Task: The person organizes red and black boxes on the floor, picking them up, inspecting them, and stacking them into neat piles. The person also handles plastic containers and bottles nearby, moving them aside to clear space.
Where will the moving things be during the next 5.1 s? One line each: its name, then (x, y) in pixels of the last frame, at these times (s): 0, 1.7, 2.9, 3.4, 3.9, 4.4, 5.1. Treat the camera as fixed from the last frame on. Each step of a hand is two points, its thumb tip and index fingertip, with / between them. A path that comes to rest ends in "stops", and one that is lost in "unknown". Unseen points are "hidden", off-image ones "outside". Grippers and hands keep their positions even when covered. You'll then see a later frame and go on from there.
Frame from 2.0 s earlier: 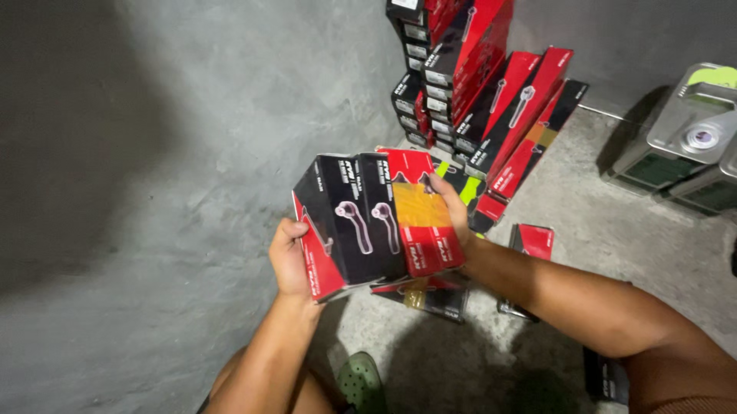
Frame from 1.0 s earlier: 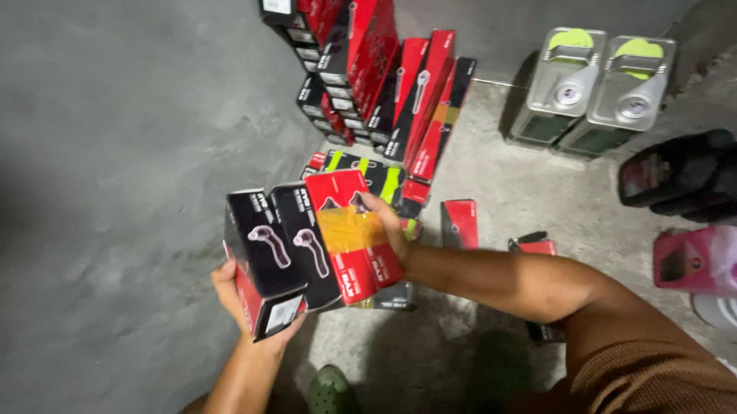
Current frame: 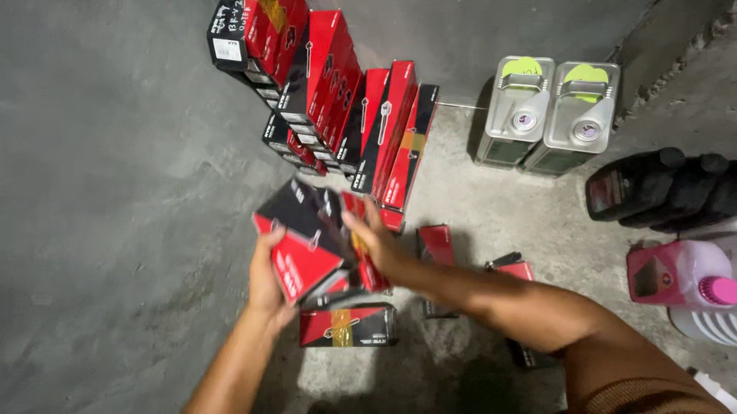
pair of red and black KYB tie rod end boxes: (304, 239) (357, 66) hidden (352, 64) (347, 71) stops
red and black box bundle with orange tape: (360, 244) (388, 63) hidden (364, 89) (361, 95) (337, 98) (337, 98)
left hand: (280, 229)/(311, 225) (353, 59)/(344, 54) (316, 100)/(355, 109) (365, 146)/(358, 139) (306, 368)/(302, 341) (289, 413)/(299, 385) (342, 401)/(347, 372)
right hand: (346, 215)/(352, 199) (339, 105)/(360, 53) unknown

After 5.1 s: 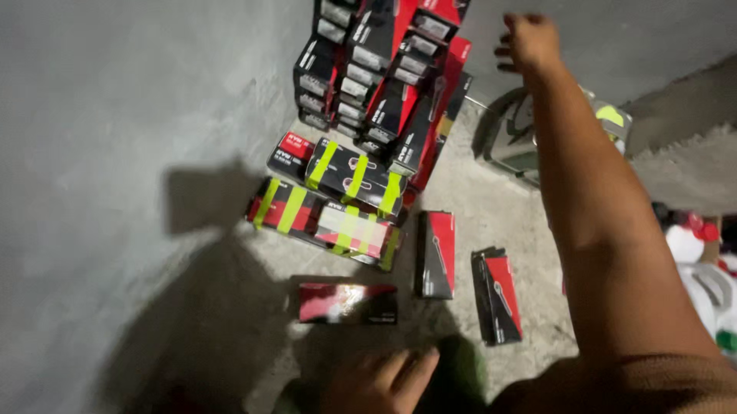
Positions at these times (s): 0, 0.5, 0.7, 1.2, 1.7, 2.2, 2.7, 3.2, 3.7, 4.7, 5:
pair of red and black KYB tie rod end boxes: (438, 21) (435, 25) (438, 31) (441, 11) (424, 108) (330, 273) (335, 278) (338, 296) (354, 299) (337, 313) (353, 306)
left hand: (417, 387)/(423, 357) (343, 376)/(346, 345) (338, 387)/(334, 351) (319, 351)/(297, 309) (275, 209)/(279, 170) (257, 281)/(238, 227) (177, 303)/(233, 212) (180, 277)/(246, 213) (186, 279)/(250, 226) (211, 300)/(251, 242) (237, 299)/(271, 249)
right hand: (504, 13)/(504, 21) outside/(421, 10) outside/(420, 11) outside/(424, 2) (433, 181)/(434, 44) (398, 316)/(342, 257) (382, 349)/(368, 113) (388, 368)/(415, 250) (399, 364)/(433, 268) (406, 355)/(413, 259) (420, 349)/(421, 252)

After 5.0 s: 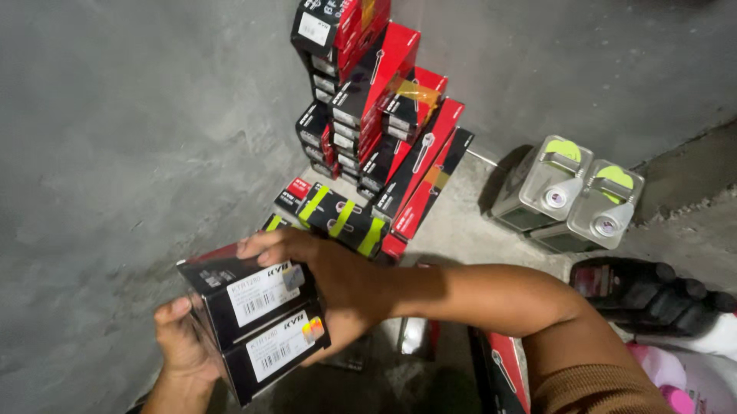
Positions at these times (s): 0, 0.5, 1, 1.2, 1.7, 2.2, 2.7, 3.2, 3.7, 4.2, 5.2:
pair of red and black KYB tie rod end boxes: (256, 316) (255, 321) (348, 220) (426, 107) (413, 102) (420, 115) (425, 92) (426, 76) (416, 97) stops
green-taped box bundle with white label: (276, 228) (276, 228) (276, 228) (276, 228) (276, 228) (276, 228) (276, 228) (276, 228) (276, 228) (264, 273) (279, 287)
left hand: (182, 299)/(234, 267) (178, 304)/(227, 279) (189, 286)/(248, 269) (181, 307)/(245, 285) (157, 409)/(215, 360) outside/(196, 388) (149, 406)/(195, 387) (172, 361)/(203, 351) (211, 358)/(224, 330) (213, 314)/(215, 290) (208, 333)/(208, 310)
right hand: (293, 363)/(265, 260) (290, 357)/(259, 269) (362, 253)/(359, 179) (415, 150)/(457, 82) (421, 124)/(427, 85) (419, 139)/(443, 89) (419, 123)/(449, 78) (410, 104)/(455, 58) (385, 147)/(398, 117) (331, 309)/(311, 256) (353, 341)/(328, 283)

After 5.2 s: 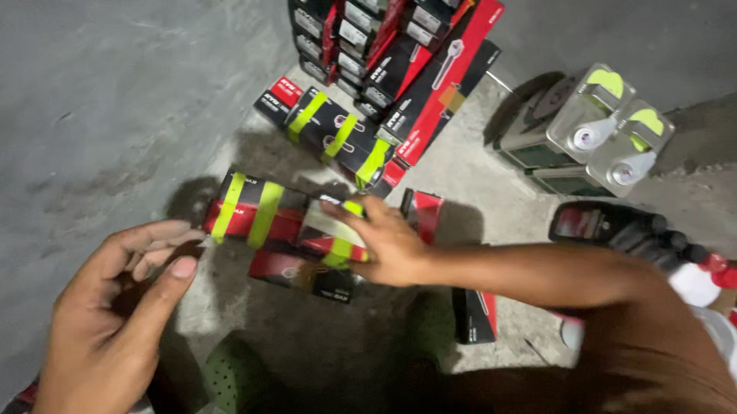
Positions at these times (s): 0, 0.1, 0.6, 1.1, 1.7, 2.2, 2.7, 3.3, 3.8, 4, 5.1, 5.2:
green-taped box bundle with white label: (294, 219) (301, 218) (491, 167) (478, 158) (480, 139) (475, 141) (500, 131) (515, 132) (529, 119) (532, 118) (537, 137) (537, 137)
slim red and black KYB box: (419, 224) (419, 224) (419, 224) (419, 224) (419, 224) (419, 224) (424, 228) (426, 246) (432, 221) (433, 221) (416, 251) (420, 250)
red and black KYB box with worn flaps: (476, 310) (476, 310) (476, 310) (476, 310) (476, 310) (476, 310) (476, 310) (476, 310) (476, 310) (476, 310) (486, 272) (491, 257)
left hand: (187, 264)/(183, 233) (186, 269)/(184, 237) (195, 293)/(193, 261) (187, 292)/(181, 264) (180, 280)/(177, 258) (282, 287)/(273, 258) (427, 269)/(404, 219) (428, 284)/(407, 238) (431, 258)/(413, 214) (434, 260)/(414, 218) (407, 283)/(400, 249) (417, 267)/(408, 236)
right hand: (351, 269)/(328, 205) (378, 273)/(360, 202) (523, 222)/(565, 160) (486, 172)/(532, 144) (477, 138)/(529, 124) (474, 121)/(520, 110) (462, 119)/(512, 109) (455, 132)/(505, 107) (460, 126)/(503, 106) (463, 123)/(504, 106) (475, 299)/(508, 260) (480, 286)/(512, 241)

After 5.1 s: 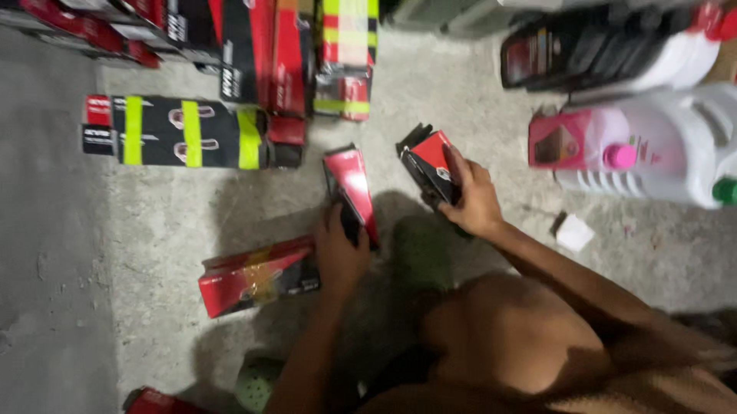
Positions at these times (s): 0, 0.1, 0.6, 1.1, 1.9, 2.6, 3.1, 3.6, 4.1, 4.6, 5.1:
slim red and black KYB box: (351, 195) (349, 197) (331, 202) stops
red and black KYB box with worn flaps: (435, 173) (426, 160) (321, 191) (317, 215) (248, 151) outside outside outside (71, 152) (63, 190) (91, 163)
small black and red Brembo brake pad box: hidden hidden hidden hidden hidden hidden hidden hidden outside outside (77, 380)
left hand: (362, 228)/(336, 200) (359, 212)/(333, 185) (245, 165)/(222, 144) (248, 192)/(222, 175) (127, 183)/(108, 129) outside unknown
right hand: (439, 205)/(452, 146) (433, 194)/(440, 129) (356, 153)/(316, 130) (370, 224)/(339, 188) (320, 61)/(288, 89) outside outside outside (21, 78)/(24, 152) (40, 92)/(18, 158) (64, 69)/(41, 132)

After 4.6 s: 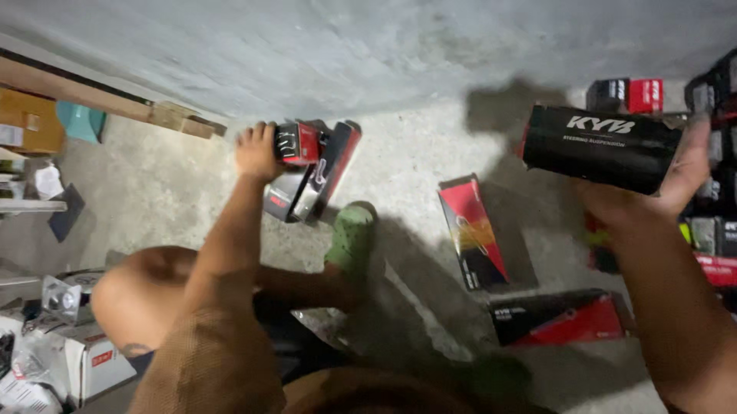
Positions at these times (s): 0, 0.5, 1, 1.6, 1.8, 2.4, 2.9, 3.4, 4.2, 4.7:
red and black KYB box with worn flaps: (605, 149) (635, 167) (586, 152) (586, 141) (594, 151) outside (582, 197) (520, 235) (496, 255) hidden
small black and red Brembo brake pad box: (293, 143) (416, 149) (428, 149) stops
long red and black KYB stabilizer link box: (328, 169) (328, 169) (333, 159) (341, 164) (337, 168) (438, 195) (607, 84) (622, 113) (552, 177) (573, 133)
left hand: (292, 172)/(276, 119) (385, 172)/(363, 133) (339, 179)/(310, 157) (345, 180)/(325, 164) (341, 172)/(336, 154) (391, 162)/(447, 76) (534, 64)/(607, 11) (538, 119)/(572, 25) (550, 142)/(566, 136) (551, 163)/(562, 70)
right hand: (708, 127)/(628, 108) outside/(653, 120) (723, 134)/(652, 103) outside/(661, 113) outside/(661, 105) outside (671, 164)/(616, 118) (572, 157)/(532, 146) (556, 162)/(529, 146) (558, 167)/(536, 148)

